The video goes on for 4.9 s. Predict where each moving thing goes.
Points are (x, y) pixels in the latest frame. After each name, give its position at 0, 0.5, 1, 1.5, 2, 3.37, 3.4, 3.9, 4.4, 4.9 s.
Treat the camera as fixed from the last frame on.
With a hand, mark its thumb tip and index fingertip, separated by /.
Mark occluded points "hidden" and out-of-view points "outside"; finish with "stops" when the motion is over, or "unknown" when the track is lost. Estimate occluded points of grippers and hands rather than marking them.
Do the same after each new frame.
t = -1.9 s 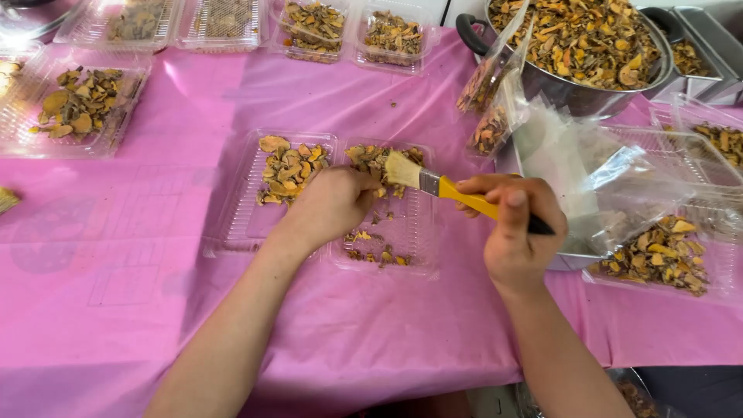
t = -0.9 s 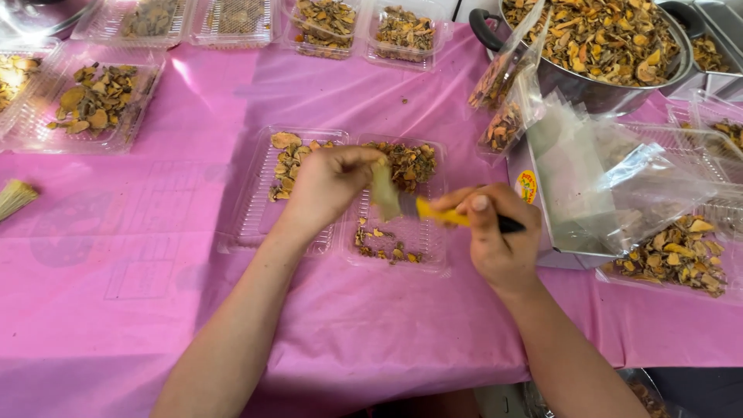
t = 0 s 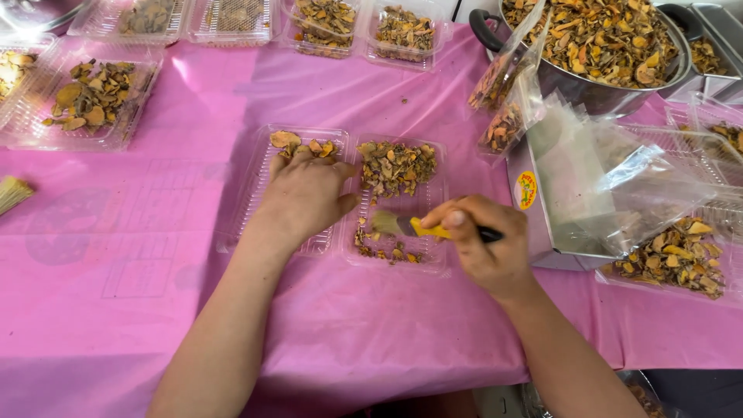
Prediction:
yellow-handled paintbrush: (427, 229) (417, 217) (414, 230) (457, 224) (464, 217) (436, 221) (437, 223) (451, 212) (476, 203) (433, 221)
left hand: (353, 199)/(354, 176) (353, 199)/(348, 188) (350, 199)/(352, 188) (374, 247)/(380, 236) (386, 255)/(387, 250) (376, 198)/(380, 192) (375, 197)/(379, 191) (373, 189)/(380, 183) (386, 143)/(387, 144) (358, 170)/(354, 164)
right hand: (446, 208)/(433, 228) (449, 197)/(436, 218) (446, 197)/(432, 223) (479, 185)/(471, 219) (495, 175)/(478, 210) (486, 211)/(468, 230) (474, 212)/(462, 234) (503, 214)/(478, 224) (517, 181)/(494, 206) (458, 204)/(441, 222)

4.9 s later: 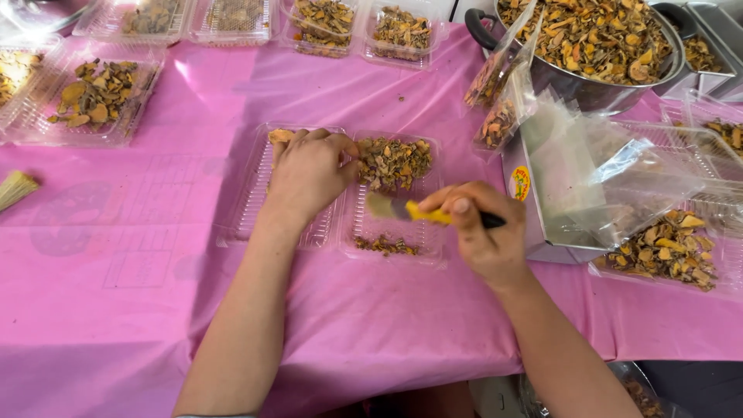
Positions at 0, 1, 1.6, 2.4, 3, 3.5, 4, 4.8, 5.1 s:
yellow-handled paintbrush: (427, 212) (457, 222) (464, 225) (472, 208) (481, 203) (475, 190) (467, 204) stops
left hand: (357, 165)/(353, 159) (354, 186)/(349, 162) (364, 224)/(362, 216) (381, 242)/(385, 233) (389, 238)/(392, 235) (392, 195)/(393, 191) (377, 183)/(381, 179) (375, 169)/(368, 166) (376, 197)/(369, 192)
right hand: (451, 195)/(436, 213) (490, 187)/(472, 214) (492, 181)/(476, 211) (528, 159)/(500, 189) (538, 155)/(507, 187) (556, 152)/(519, 177) (545, 172)/(508, 193) (505, 171)/(484, 197) (511, 169)/(489, 193)

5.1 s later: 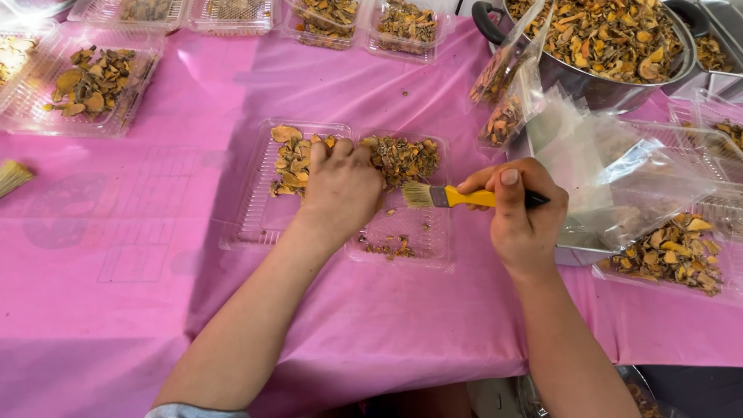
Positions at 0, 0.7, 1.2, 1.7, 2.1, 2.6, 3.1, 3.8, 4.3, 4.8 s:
yellow-handled paintbrush: (464, 196) (465, 200) (467, 202) (468, 201) (474, 188) (472, 200) (451, 228) (464, 200) stops
left hand: (374, 192)/(366, 188) (411, 237)/(393, 221) (401, 234)/(392, 226) (414, 215)/(397, 215) (405, 187)/(404, 189) (386, 148)/(391, 141) (386, 215)/(382, 209) (386, 247)/(370, 246) (387, 260)/(390, 257) (412, 256)/(398, 251)
right hand: (514, 166)/(490, 190) (504, 163)/(489, 192) (502, 167)/(488, 198) (501, 167)/(484, 198) (549, 177)/(513, 193) (526, 182)/(501, 204) (462, 203)/(458, 233) (496, 164)/(471, 190) stops

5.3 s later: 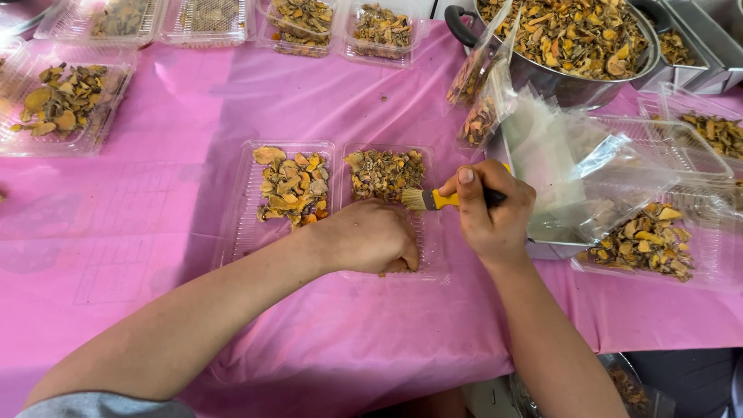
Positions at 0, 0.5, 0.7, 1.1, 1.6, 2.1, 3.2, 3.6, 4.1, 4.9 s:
yellow-handled paintbrush: (446, 199) (467, 178) (439, 204) (441, 206) (401, 261) (427, 253) (285, 222) (272, 235) (244, 211) (244, 211)
small clear plastic bag: (621, 174) (621, 174) (621, 174) (621, 174) (621, 174) (621, 174) (623, 173) (606, 183) (621, 188) (390, 144)
left hand: (404, 269)/(403, 264) (383, 184)/(390, 175) (369, 170)/(377, 158) (370, 151)/(375, 143) (360, 152)/(355, 159) (358, 179)/(357, 165) (268, 202)/(306, 210) (292, 198)/(307, 199) (347, 211)/(353, 218) (409, 207)/(361, 81)
right hand: (469, 163)/(449, 189) (539, 181)/(502, 192) (488, 196)/(469, 210) (480, 198)/(463, 214) (409, 328)/(410, 299) unknown

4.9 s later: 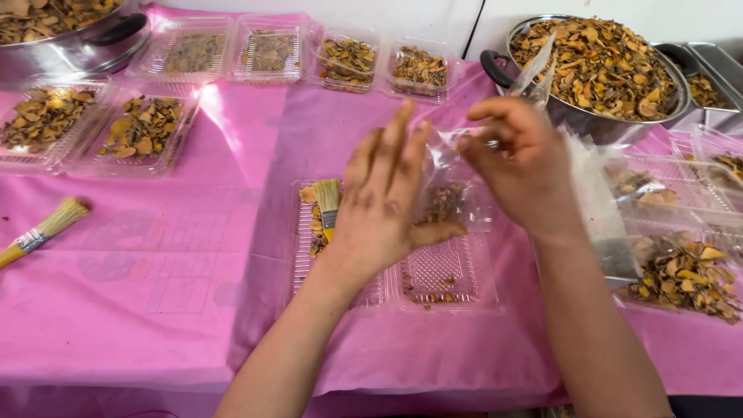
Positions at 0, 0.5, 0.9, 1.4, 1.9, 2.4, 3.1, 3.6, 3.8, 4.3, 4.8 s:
small clear plastic bag: (450, 180) (447, 178) (484, 160) (453, 146) (452, 181) (409, 152) (427, 185) (409, 156) (378, 157) (458, 177) (421, 173)
left hand: (457, 237)/(424, 124) (439, 203)/(443, 155) (405, 150)/(393, 140) (382, 160)/(395, 156) (390, 148)/(398, 155) (398, 163)/(393, 162) (428, 209)/(426, 198) (405, 184)/(411, 170) (433, 201)/(443, 190) (452, 231)/(444, 155) (421, 210)/(409, 151)
right hand: (458, 144)/(472, 111) (442, 191)/(454, 143) (512, 166)/(523, 134) (531, 150)/(538, 128) (507, 162)/(514, 142) (500, 154)/(517, 132) (449, 190)/(458, 182) (421, 206)/(423, 183) (419, 204)/(416, 194) (441, 210)/(437, 201) (462, 178)/(472, 157)

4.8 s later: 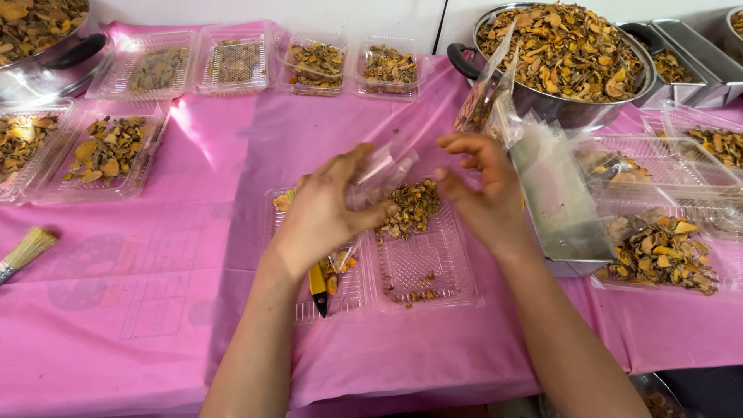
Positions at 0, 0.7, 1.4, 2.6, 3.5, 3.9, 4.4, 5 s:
small clear plastic bag: (381, 176) (357, 159) (395, 188) (377, 166) (417, 214) (414, 217) (421, 205) (422, 149)
handful of dried turmeric pieces: (410, 208) (385, 214) hidden (401, 203) (426, 221) (424, 217) (430, 205) (428, 150)
left hand: (390, 212)/(374, 153) (380, 188)/(342, 127) (414, 240)/(372, 154) (369, 226)/(347, 131) (369, 266)/(392, 191) (380, 267)/(400, 185) (395, 252)/(406, 171) (410, 213)/(380, 136)
right hand: (428, 177)/(438, 154) (399, 229)/(383, 193) (384, 238)/(387, 200) (397, 215)/(393, 190) (426, 200)/(414, 189) (431, 156)/(421, 173) (466, 140)/(444, 153) (480, 23)/(445, 44)

